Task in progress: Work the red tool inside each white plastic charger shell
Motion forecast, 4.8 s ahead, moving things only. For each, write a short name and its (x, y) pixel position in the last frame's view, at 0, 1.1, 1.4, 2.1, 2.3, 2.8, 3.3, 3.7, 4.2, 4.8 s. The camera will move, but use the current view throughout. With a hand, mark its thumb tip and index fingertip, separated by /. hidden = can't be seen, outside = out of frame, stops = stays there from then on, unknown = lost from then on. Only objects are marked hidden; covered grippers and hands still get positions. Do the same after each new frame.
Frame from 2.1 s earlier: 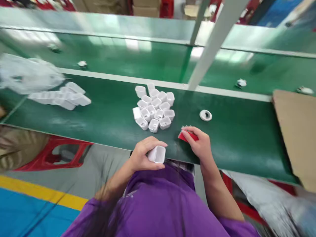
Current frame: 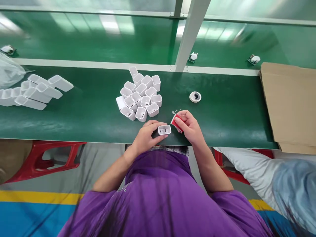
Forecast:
red flat tool: (177, 122) (173, 128) (170, 129) (173, 125) (167, 130) (169, 129) (170, 126) (169, 125) (174, 127) (169, 126)
white plastic charger shell: (164, 130) (160, 133) (160, 136) (161, 133) (157, 134) (160, 135) (163, 134) (164, 135) (161, 133) (158, 133)
left hand: (166, 134)/(166, 126) (167, 138)/(163, 131) (167, 142)/(163, 133) (168, 137)/(161, 132) (168, 136)/(160, 131) (170, 138)/(161, 132) (169, 137)/(161, 131) (171, 138)/(161, 132) (169, 137)/(161, 128) (163, 134)/(156, 130)
right hand: (175, 118)/(177, 118) (167, 128)/(167, 127) (163, 132)/(163, 131) (167, 119)/(168, 125) (161, 126)/(164, 128) (164, 122)/(167, 126) (165, 121)/(168, 125) (164, 121)/(168, 126) (169, 119)/(170, 124) (163, 123)/(165, 124)

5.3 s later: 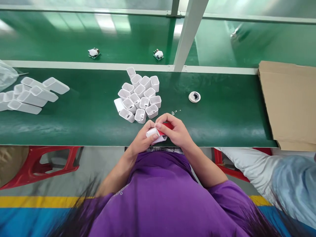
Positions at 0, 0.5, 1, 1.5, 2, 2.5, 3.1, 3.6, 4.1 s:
red flat tool: (166, 128) (162, 126) (163, 129) (179, 130) (178, 120) (176, 125) (170, 126) stops
white plastic charger shell: (156, 135) (155, 135) (155, 138) (157, 136) (151, 135) (121, 128) (38, 99) (41, 100) (41, 100)
white plastic charger shell: (119, 105) (119, 105) (119, 105) (119, 105) (119, 105) (119, 105) (119, 105) (117, 106) (104, 118)
left hand: (160, 135)/(154, 132) (155, 131)/(153, 130) (154, 135)/(155, 131) (162, 138)/(159, 134) (154, 138)/(147, 132) (129, 129)/(120, 121) (50, 98)/(35, 95) (123, 105)/(120, 107) (119, 125)/(97, 105)
right hand: (156, 124)/(160, 126) (161, 118)/(162, 121) (158, 117)/(159, 121) (181, 123)/(178, 125) (180, 112)/(180, 115) (172, 119)/(173, 120) (166, 122)/(166, 123) stops

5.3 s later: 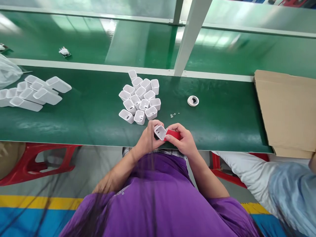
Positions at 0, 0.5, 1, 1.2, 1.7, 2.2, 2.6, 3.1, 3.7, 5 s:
red flat tool: (173, 135) (168, 133) (175, 130) (170, 136) (171, 130) (171, 141) (169, 138) (173, 118) (170, 132) (167, 129)
white plastic charger shell: (160, 132) (158, 136) (163, 131) (159, 131) (154, 134) (96, 140) (58, 127) (159, 130) (159, 134) (159, 136)
left hand: (168, 137)/(161, 126) (165, 142)/(162, 131) (171, 144)/(165, 128) (165, 134)/(162, 123) (160, 140)/(159, 122) (101, 135)/(91, 107) (56, 113)/(64, 105) (170, 144)/(163, 121) (167, 142)/(163, 127) (165, 146)/(162, 130)
right hand: (165, 136)/(167, 132) (164, 129)/(166, 129) (167, 130)/(165, 124) (162, 133)/(160, 121) (165, 125)/(164, 108) (160, 140)/(156, 115) (158, 135)/(156, 114) (167, 114)/(165, 113) (162, 131)/(162, 124) (164, 119)/(166, 114)

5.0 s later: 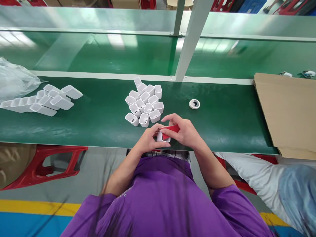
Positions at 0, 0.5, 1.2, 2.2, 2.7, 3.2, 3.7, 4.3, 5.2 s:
red flat tool: (170, 130) (170, 130) (179, 129) (181, 130) (175, 132) (180, 130) (168, 135) (177, 128) (180, 129)
white plastic charger shell: (163, 137) (164, 137) (160, 135) (164, 133) (163, 131) (155, 134) (159, 133) (159, 133) (159, 135)
left hand: (169, 147)/(165, 132) (169, 148)/(166, 132) (169, 147)/(162, 128) (168, 139)/(165, 128) (166, 139)/(164, 127) (163, 135)/(162, 127) (164, 140)/(163, 130) (166, 142)/(163, 130) (165, 143)/(164, 131)
right hand: (167, 122)/(169, 116) (169, 121)/(173, 119) (174, 124)/(173, 123) (171, 126)/(175, 120) (166, 132)/(169, 126) (171, 129)/(174, 129) (167, 130)/(169, 129) (172, 124)/(175, 125) (173, 125)/(177, 127)

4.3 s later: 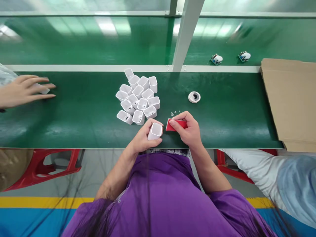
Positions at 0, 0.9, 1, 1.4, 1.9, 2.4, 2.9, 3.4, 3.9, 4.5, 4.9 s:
red flat tool: (175, 125) (178, 126) (178, 126) (168, 130) (174, 136) (169, 138) (169, 140) (166, 141) (166, 139) (159, 140) (163, 134)
white plastic charger shell: (156, 131) (156, 133) (156, 130) (155, 130) (158, 132) (157, 139) (156, 137) (152, 136) (157, 137) (158, 139) (163, 141)
left hand: (163, 140)/(160, 127) (162, 141)/(161, 128) (162, 140)/(161, 126) (162, 139)/(160, 127) (165, 136)/(160, 123) (161, 136)/(164, 130) (164, 141)/(163, 129) (162, 143)/(160, 131) (170, 153)/(163, 129) (167, 146)/(168, 139) (167, 147)/(168, 138)
right hand: (169, 120)/(172, 121) (170, 121)/(175, 124) (172, 120)/(176, 122) (162, 126)/(166, 125) (165, 134)/(170, 131) (160, 135)/(161, 132) (161, 137)/(161, 137) (158, 137)/(158, 134) (159, 138)/(157, 132) (157, 131)/(154, 134) (158, 129)/(155, 131)

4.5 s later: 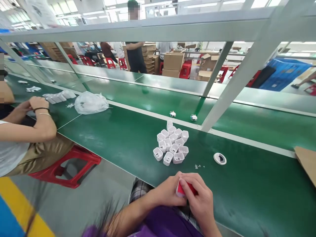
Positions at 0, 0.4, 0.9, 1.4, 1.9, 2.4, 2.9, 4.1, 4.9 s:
red flat tool: (185, 188) (189, 184) (201, 176) (197, 176) (199, 175) (198, 182) (192, 187) (186, 181) (192, 181)
white plastic charger shell: (180, 188) (184, 192) (145, 157) (121, 121) (124, 122) stops
white plastic charger shell: (161, 138) (161, 138) (161, 138) (161, 138) (160, 137) (178, 184) (180, 181) (177, 183) (180, 186)
left hand: (188, 202)/(190, 193) (187, 203)/(189, 192) (153, 161)/(150, 152) (126, 121)/(121, 113) (162, 140)/(161, 129) (180, 189)/(178, 176) (187, 197)/(183, 180) (185, 192)/(178, 178) (186, 197)/(179, 178)
right hand: (185, 178)/(181, 179) (186, 176)/(181, 177) (199, 172)/(197, 169) (194, 172)/(191, 174) (197, 171)/(194, 173) (194, 179)/(192, 178) (185, 188)/(183, 178) (182, 175)/(180, 180) (193, 173)/(186, 176)

